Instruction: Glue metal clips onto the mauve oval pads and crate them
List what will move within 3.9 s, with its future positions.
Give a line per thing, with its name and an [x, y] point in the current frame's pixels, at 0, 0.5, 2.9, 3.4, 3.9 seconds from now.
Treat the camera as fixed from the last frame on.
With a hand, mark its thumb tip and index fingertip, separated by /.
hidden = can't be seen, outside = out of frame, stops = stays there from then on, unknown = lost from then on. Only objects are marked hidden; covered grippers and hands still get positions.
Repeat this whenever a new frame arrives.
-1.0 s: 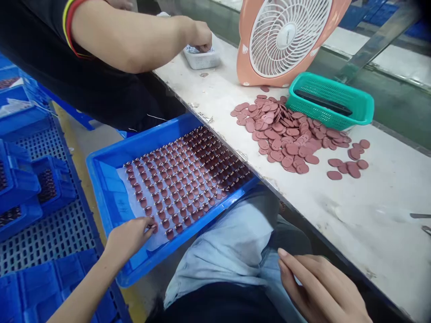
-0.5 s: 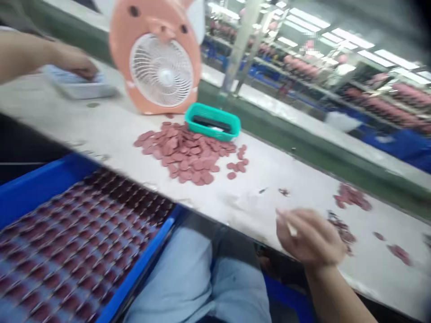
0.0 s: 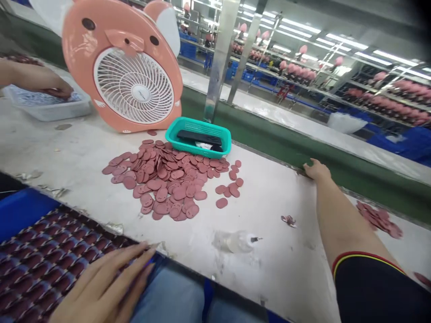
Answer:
small metal clip: [300, 171] [284, 180] [268, 215] stops
right hand: [303, 162]/[307, 160] [286, 179]/[287, 180] unknown

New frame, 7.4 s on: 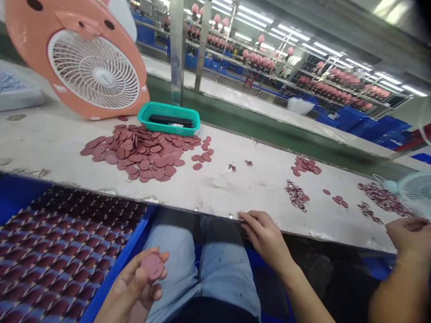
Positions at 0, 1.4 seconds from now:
small metal clip: [233, 168] [180, 276]
mauve oval pad: [153, 266] [158, 280]
left hand: [154, 262]/[155, 248] [156, 270]/[171, 277]
right hand: [246, 224]/[240, 214] [170, 284]/[160, 278]

